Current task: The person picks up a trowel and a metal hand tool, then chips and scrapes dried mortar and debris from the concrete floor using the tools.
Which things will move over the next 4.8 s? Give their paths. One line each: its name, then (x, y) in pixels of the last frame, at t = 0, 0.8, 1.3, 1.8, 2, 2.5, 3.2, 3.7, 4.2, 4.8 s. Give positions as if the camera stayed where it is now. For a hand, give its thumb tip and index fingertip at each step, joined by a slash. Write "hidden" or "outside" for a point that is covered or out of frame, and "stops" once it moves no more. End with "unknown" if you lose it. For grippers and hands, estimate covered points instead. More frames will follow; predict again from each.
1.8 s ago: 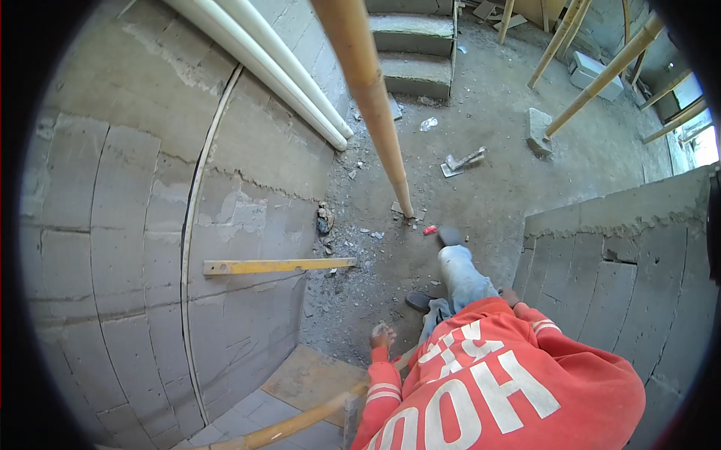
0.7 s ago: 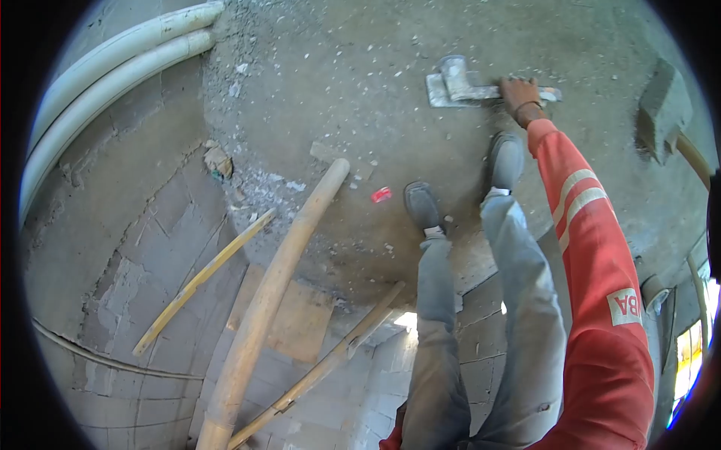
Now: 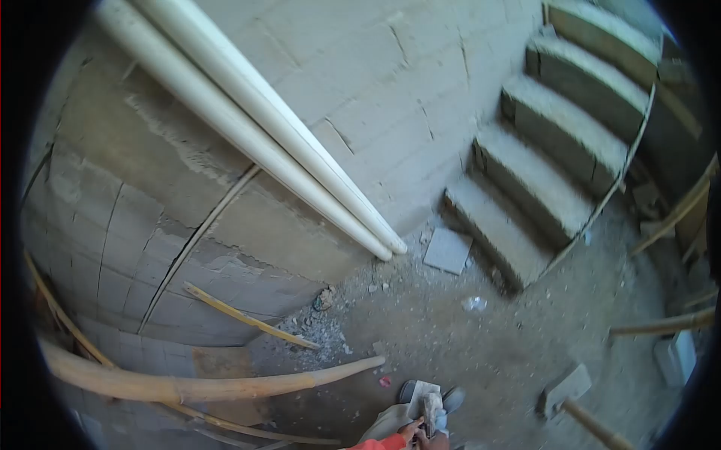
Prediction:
square steel trowel with wooden handle: (422, 406) (385, 340) (383, 323) (369, 309) (357, 300) (366, 308) (369, 310) stops
metal chipping hammer: (435, 415) (485, 286) (362, 237) (382, 269) (364, 250) (386, 263) (381, 264) (393, 270) (380, 251) (383, 253)
left hand: (417, 405)/(420, 407) (394, 338)/(403, 342) (390, 322)/(395, 325) (376, 313)/(373, 316) (366, 305)/(364, 307) (375, 311)/(374, 314) (377, 312)/(374, 317) stops
right hand: (417, 435)/(434, 420) (500, 305)/(508, 303) (374, 247)/(377, 245) (393, 275)/(402, 273) (371, 259)/(377, 261) (396, 271)/(406, 272) (391, 274)/(402, 274) (403, 277)/(412, 275) (386, 268)/(388, 269) (388, 270)/(389, 270)

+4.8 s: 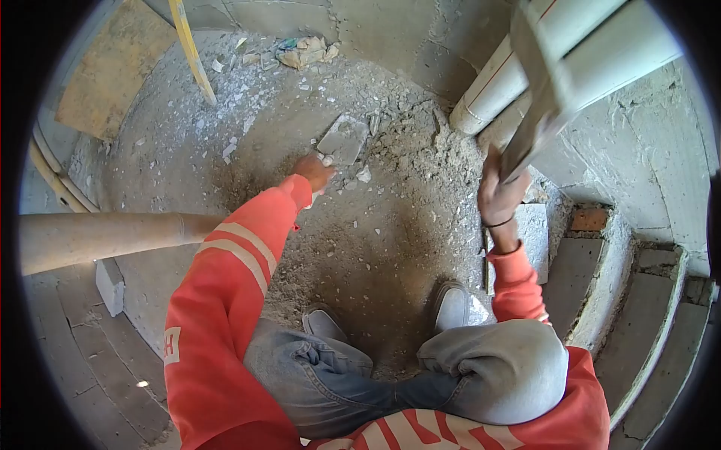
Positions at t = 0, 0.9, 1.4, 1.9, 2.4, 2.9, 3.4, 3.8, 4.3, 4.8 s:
square steel trowel with wooden handle: (336, 150) (337, 158) (338, 158) (340, 159) stops
metal chipping hammer: (539, 112) (468, 175) (468, 184) (476, 185) (521, 172) (512, 176) (492, 177) (459, 196) (450, 200) (449, 179)
left hand: (335, 168)/(323, 173) (331, 176)/(318, 174) (334, 174)/(321, 174) (337, 175)/(322, 168) (339, 178)/(326, 173) (335, 184)/(327, 179) (340, 185)/(329, 181) stops
right hand: (490, 148)/(487, 149) (459, 208)/(463, 222) (460, 216)/(466, 235) (473, 213)/(479, 221) (503, 206)/(504, 207) (494, 214)/(491, 225) (478, 212)/(478, 227) (453, 225)/(461, 240) (449, 229)/(458, 237) (449, 210)/(452, 212)

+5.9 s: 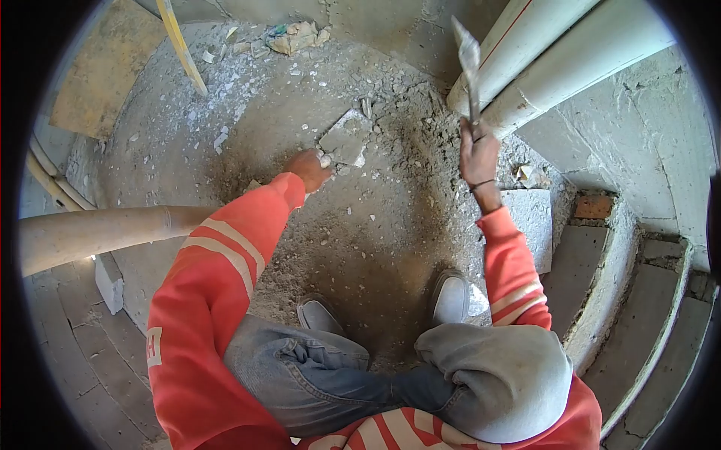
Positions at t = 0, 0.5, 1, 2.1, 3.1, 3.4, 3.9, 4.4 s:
square steel trowel with wooden handle: (337, 147) (334, 153) (334, 155) (338, 157) (344, 159) (342, 162) (343, 160) (338, 158)
metal chipping hammer: (471, 81) (489, 82) (479, 112) (452, 151) (457, 93) (456, 101) (457, 121) (491, 200)
left hand: (331, 171)/(317, 161) (330, 175)/(317, 165) (326, 174)/(312, 159) (326, 176)/(313, 159) (333, 184)/(322, 174) (328, 189)/(318, 178) (330, 187)/(321, 179) (325, 183)/(317, 175)
right hand: (462, 119)/(466, 135) (473, 127)/(479, 147) (465, 150)/(470, 176) (450, 175)/(459, 187) (440, 140)/(448, 136) (432, 135)/(437, 143) (433, 157)/(437, 167) (459, 234)/(467, 236)

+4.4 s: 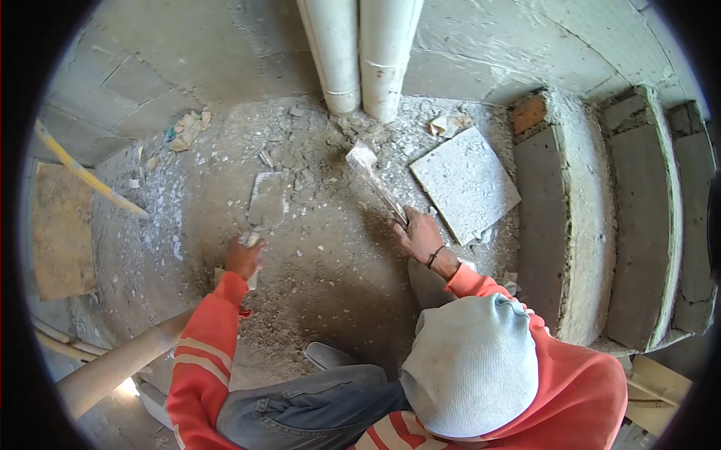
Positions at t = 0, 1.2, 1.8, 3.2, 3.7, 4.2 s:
square steel trowel with wooden handle: (264, 216) (272, 181) (327, 181) (492, 165) (484, 198) (462, 216)
metal chipping hammer: (377, 186) (334, 258) (334, 258) (281, 230) (274, 229) (280, 196)
square grey-white tile: (464, 184) (546, 173) (589, 204) stops
crumpled brown paper scrap: (449, 125) (449, 125) (449, 125) (449, 125) (401, 123) (397, 127)
left hand: (264, 243)/(256, 239) (273, 209)/(263, 207) (318, 208)/(307, 202) (284, 251)/(289, 235) (270, 240)/(277, 241) (278, 218)/(263, 193)
right hand: (393, 223)/(405, 220) (592, 179)/(591, 179) (377, 218)/(370, 227) (482, 166)/(493, 163) (479, 238)/(488, 220) (461, 255)/(469, 235)

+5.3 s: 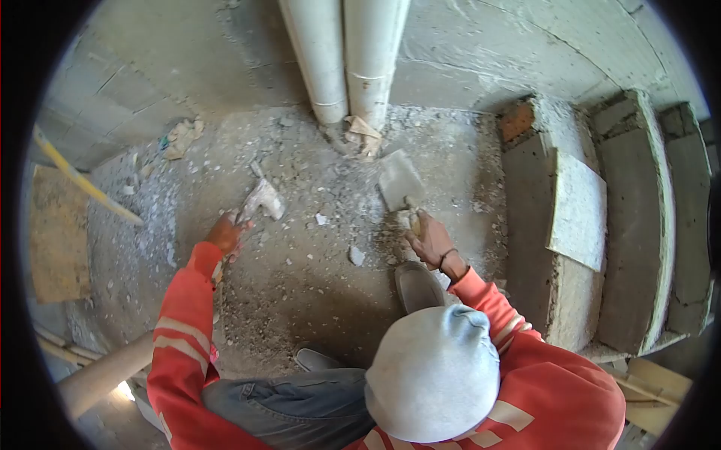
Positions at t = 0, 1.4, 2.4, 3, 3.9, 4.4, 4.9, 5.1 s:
square steel trowel with wooden handle: (406, 197) (498, 158) (463, 160) (398, 209) (346, 267) (346, 267) (303, 250) (274, 279)
metal chipping hammer: (250, 209) (250, 207) (248, 209) (248, 210) (351, 259) (390, 224) (339, 101) (353, 132)
left hand: (249, 223)/(242, 214) (249, 222)/(241, 215) (251, 225)/(243, 224) (252, 224)/(246, 225) (363, 229)/(359, 222) (343, 310)/(346, 290) (339, 291)/(325, 272) (305, 304)/(282, 297)
right hand: (409, 233)/(414, 208) (484, 176)/(494, 175) (446, 173)/(450, 171) (396, 245)/(394, 241) (365, 246)/(350, 239) (390, 228)/(389, 224) (363, 129)/(373, 117) (373, 140)/(376, 129)

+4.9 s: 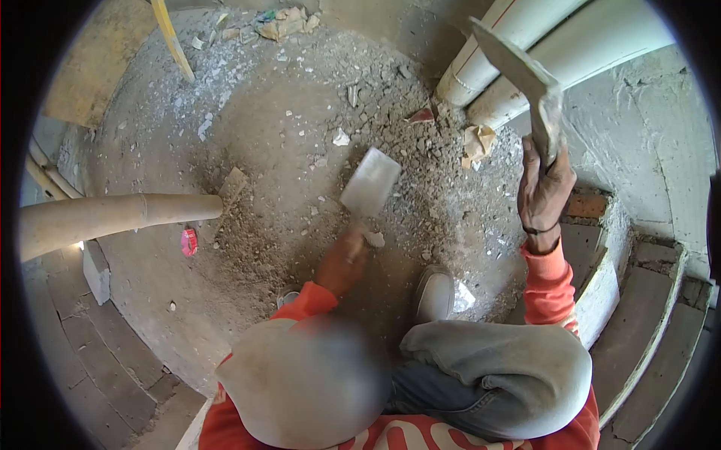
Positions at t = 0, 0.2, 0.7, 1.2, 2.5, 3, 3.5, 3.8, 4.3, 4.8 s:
square steel trowel with wooden handle: (365, 200) (312, 210) (314, 220) stops
metal chipping hammer: (541, 107) (484, 127) (511, 118) (519, 112) (476, 138) (475, 150) (515, 199) (454, 191) (544, 151) (551, 146)
crumpled brown paper scrap: (478, 145) (478, 145) (478, 145) (478, 145) (478, 145) (478, 145) (478, 145) (445, 147) (408, 129) (408, 129)
left hand: (376, 259)/(371, 233) (328, 252)/(307, 232) (324, 263)/(309, 253) stops
right hand: (524, 139)/(536, 136) (489, 144)/(496, 137) (497, 136)/(504, 136) (498, 130)/(502, 134) (467, 158)/(481, 169) (464, 164)/(478, 180) (500, 192)/(493, 207) (443, 198)/(448, 213) (520, 153)/(520, 164) (519, 144)/(517, 163)

